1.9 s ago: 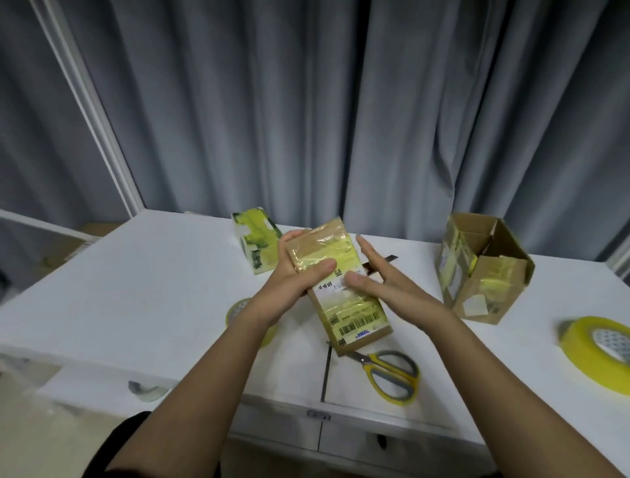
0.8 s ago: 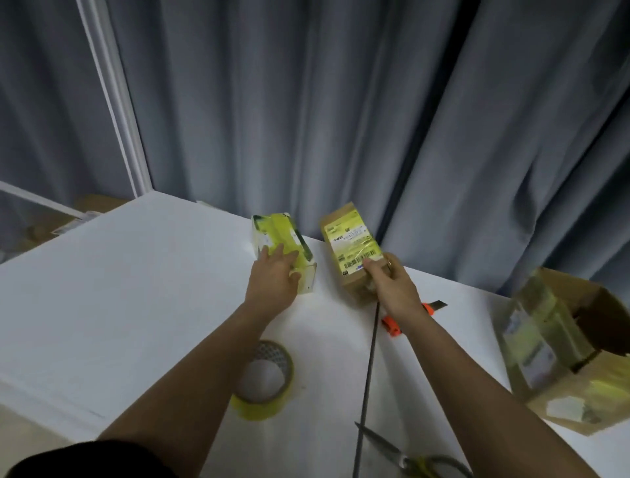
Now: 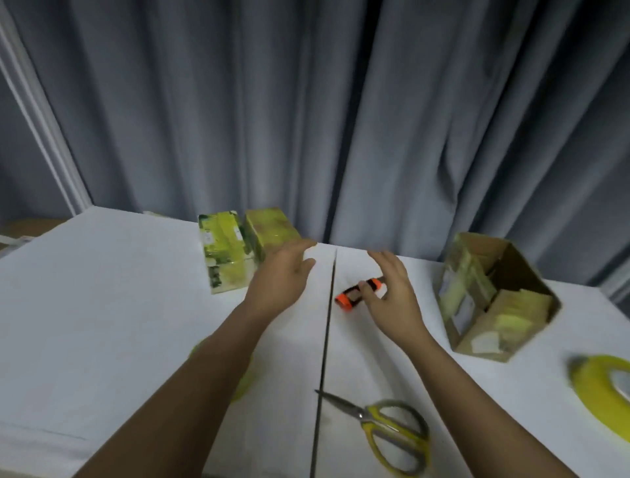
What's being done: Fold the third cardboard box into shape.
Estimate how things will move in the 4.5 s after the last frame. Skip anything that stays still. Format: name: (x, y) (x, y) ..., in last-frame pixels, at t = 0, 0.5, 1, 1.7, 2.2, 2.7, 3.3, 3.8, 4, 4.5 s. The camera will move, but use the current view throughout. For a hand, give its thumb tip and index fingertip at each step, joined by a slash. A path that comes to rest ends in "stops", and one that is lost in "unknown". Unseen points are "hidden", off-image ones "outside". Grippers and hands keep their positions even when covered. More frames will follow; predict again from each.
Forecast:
open brown cardboard box: (495, 296) (484, 295) (442, 296) (349, 303) (339, 303) (344, 307) (332, 307) stops
left hand: (312, 258)/(317, 239) (442, 303)/(443, 285) (371, 303)/(373, 283) (344, 293)/(341, 290) (347, 289)/(351, 294) (362, 297)/(355, 305) (358, 325)/(365, 299) (359, 298)/(359, 301) (361, 299)/(363, 299) (366, 301)/(366, 302)
right hand: (362, 281)/(369, 250) (480, 300)/(491, 294) (498, 319)/(492, 316) (376, 301)/(373, 305) (378, 299)/(367, 301) (378, 299)/(361, 288) (372, 307)/(371, 298) (376, 309)/(365, 302) (376, 308)/(368, 301) (378, 313)/(369, 308)

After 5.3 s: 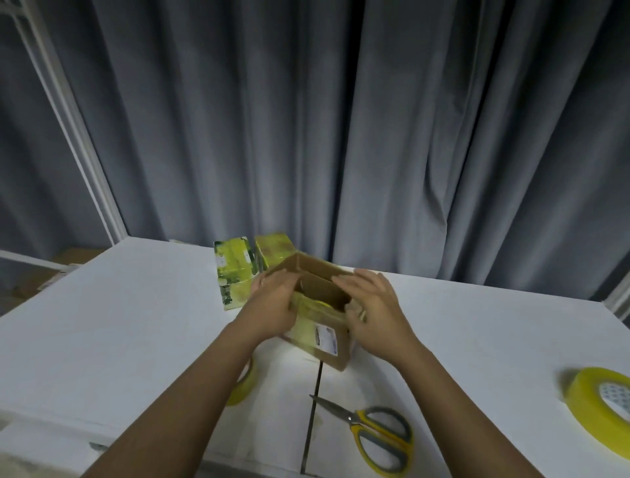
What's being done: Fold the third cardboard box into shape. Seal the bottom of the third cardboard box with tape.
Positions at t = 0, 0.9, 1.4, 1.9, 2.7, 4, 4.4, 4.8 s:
smaller yellowish tape roll: (242, 380) (209, 380) (194, 389) (201, 428) (238, 378) (234, 378) (232, 398) (412, 399)
left hand: (289, 299)/(309, 275) (226, 385)/(235, 375) (236, 380)/(235, 375) (241, 391)/(242, 380) (243, 385)/(240, 371) (202, 438)/(196, 454) (139, 436)/(136, 446) (319, 386)/(317, 396)
right hand: (347, 301)/(334, 274) (271, 386)/(267, 354) (251, 361)/(243, 358) (284, 339)/(275, 352) (306, 412)/(296, 401) (273, 416)/(260, 388) (250, 406)/(240, 389) (410, 409)/(406, 386)

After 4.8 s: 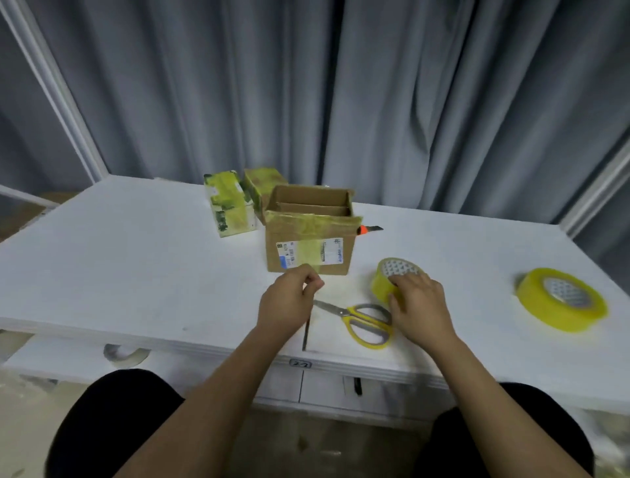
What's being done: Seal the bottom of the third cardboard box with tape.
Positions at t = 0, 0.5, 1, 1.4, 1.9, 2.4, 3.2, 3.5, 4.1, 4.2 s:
smaller yellowish tape roll: (397, 282) (404, 269) stops
yellow-handled scissors: (358, 320) (361, 312) (402, 287) (402, 265) (392, 263) (387, 270) (389, 304) stops
strip of clear tape: hidden hidden hidden hidden hidden hidden (332, 265) (310, 255) (314, 222) (313, 221)
left hand: (318, 279)/(317, 286) (329, 274)/(329, 278) (333, 274)/(333, 278) (333, 272)/(334, 276) (328, 269)/(329, 273) (324, 263)/(328, 268) (329, 255)/(329, 261) (300, 255)/(304, 247) (302, 226)/(308, 181) (305, 227)/(311, 182)
right hand: (394, 296)/(391, 281) (357, 319)/(369, 311) (402, 289)/(414, 285) (405, 263)/(405, 245) (395, 259)/(390, 243) (399, 255)/(400, 258) (332, 284)/(336, 250) (325, 260)/(323, 261) (325, 218)/(329, 210) (322, 215)/(326, 204)

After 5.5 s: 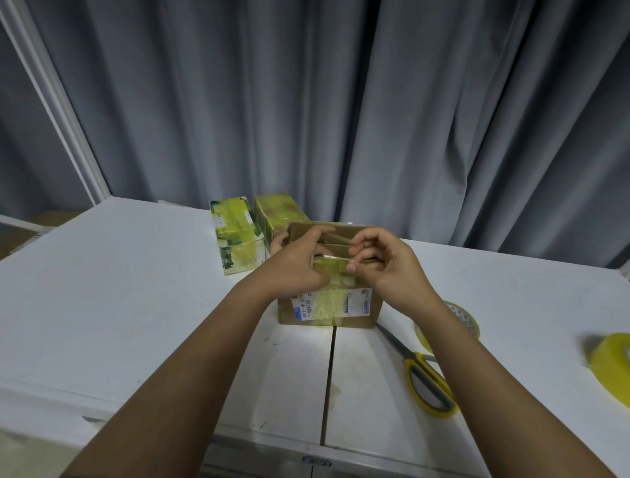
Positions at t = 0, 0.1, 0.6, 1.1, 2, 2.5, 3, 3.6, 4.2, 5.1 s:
open brown cardboard box: (331, 276) (331, 276) (331, 275) (333, 275) (335, 274) (336, 276) (332, 277) (333, 277) (334, 279) (299, 308)
left hand: (327, 275)/(338, 228) (328, 274)/(338, 227) (344, 269)/(338, 227) (351, 261)/(336, 223) (348, 253)/(328, 226) (351, 256)/(334, 224) (329, 285)/(327, 269) (338, 291)/(339, 272) (348, 277)/(343, 278) (307, 323)/(305, 308)
right hand: (348, 268)/(351, 246) (347, 270)/(351, 247) (349, 266)/(351, 246) (349, 263)/(350, 242) (338, 281)/(326, 276) (366, 270)/(366, 249) (355, 268)/(357, 252) (358, 272)/(365, 256) (361, 288)/(355, 270) (317, 318)/(313, 298)

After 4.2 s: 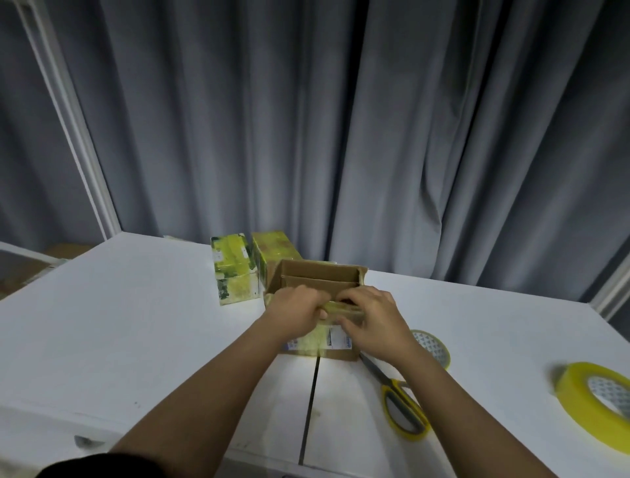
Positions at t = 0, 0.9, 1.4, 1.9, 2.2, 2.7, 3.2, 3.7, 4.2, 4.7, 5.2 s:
open brown cardboard box: (317, 309) (282, 336) (278, 335) (279, 335) (282, 333) (288, 320) stops
smaller yellowish tape roll: (427, 353) (427, 353) (427, 353) (427, 353) (427, 353) (427, 353) (427, 353) (420, 354) (419, 342) (397, 357) (351, 387)
yellow-handled scissors: (396, 397) (396, 397) (396, 397) (396, 397) (396, 397) (390, 392) (421, 411) (432, 415) stops
left hand: (328, 307)/(324, 308) (287, 347)/(287, 334) (288, 337)/(288, 324) (288, 343)/(288, 342) (291, 337)/(291, 339) (293, 335)/(300, 294) (385, 361)/(395, 346) (413, 370)/(387, 331) (408, 350)/(400, 330) (381, 366)/(383, 361) (321, 369)/(313, 371)
right hand: (338, 316)/(333, 301) (297, 342)/(295, 325) (301, 339)/(296, 328) (301, 344)/(297, 331) (306, 340)/(299, 329) (395, 392)/(398, 385) (438, 417)/(417, 391) (421, 371)/(407, 357) (423, 357)/(414, 346) (404, 383)/(401, 362) (347, 398)/(336, 384)

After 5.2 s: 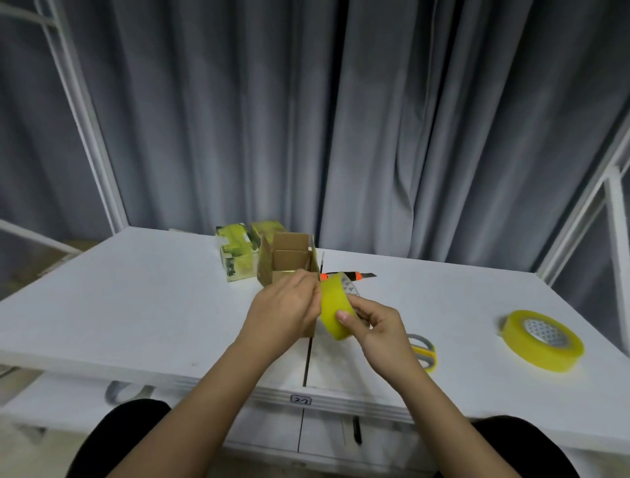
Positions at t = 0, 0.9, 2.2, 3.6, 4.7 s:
smaller yellowish tape roll: (340, 306) (331, 322) (338, 333) (365, 302) (356, 306)
left hand: (319, 293)/(313, 295) (314, 314)/(320, 321) (340, 305)/(332, 326) (357, 288)/(355, 296) (345, 308)/(345, 314)
right hand: (337, 312)/(329, 297) (329, 322)/(324, 306) (369, 279)/(369, 278) (373, 340)/(367, 301) (367, 321)/(360, 307)

